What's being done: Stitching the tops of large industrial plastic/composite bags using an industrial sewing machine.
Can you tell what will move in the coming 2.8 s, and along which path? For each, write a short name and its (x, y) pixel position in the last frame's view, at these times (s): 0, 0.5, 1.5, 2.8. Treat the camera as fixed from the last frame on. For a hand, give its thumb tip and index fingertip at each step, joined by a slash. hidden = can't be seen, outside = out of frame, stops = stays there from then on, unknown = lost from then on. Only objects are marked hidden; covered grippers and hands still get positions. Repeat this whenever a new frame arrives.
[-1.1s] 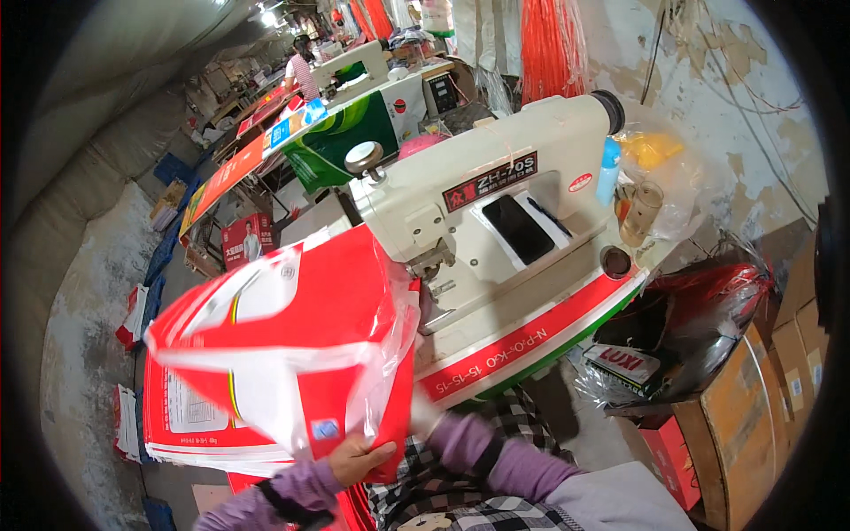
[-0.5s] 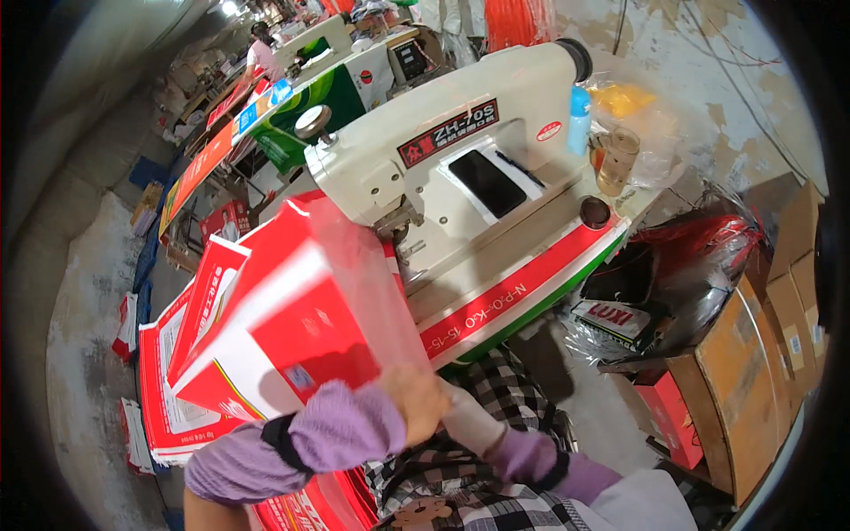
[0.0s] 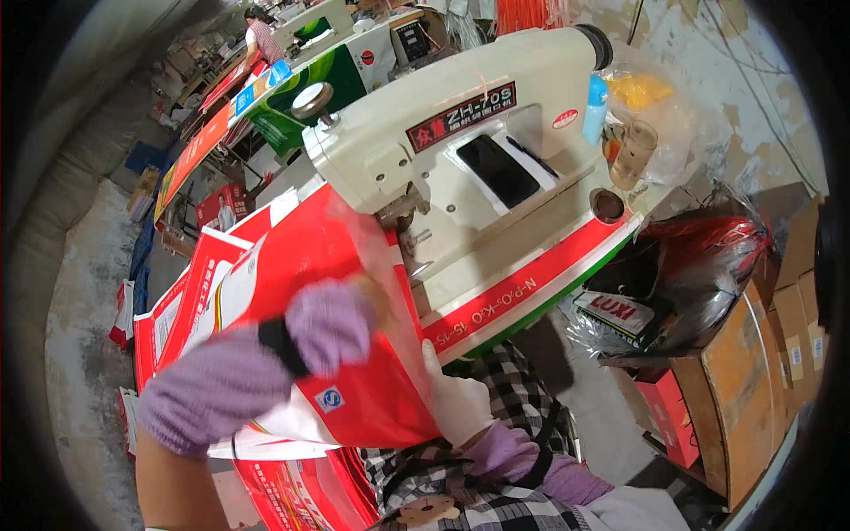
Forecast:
red and white plastic bag: (305, 312) (286, 329) (297, 326) (267, 330)
left hand: (375, 352)/(364, 342) (482, 420)/(479, 411) (312, 356)/(333, 349) (263, 446)/(233, 375)
right hand: (428, 391)/(424, 344) (392, 294)/(397, 287) (426, 313)/(416, 272) (405, 436)/(397, 408)

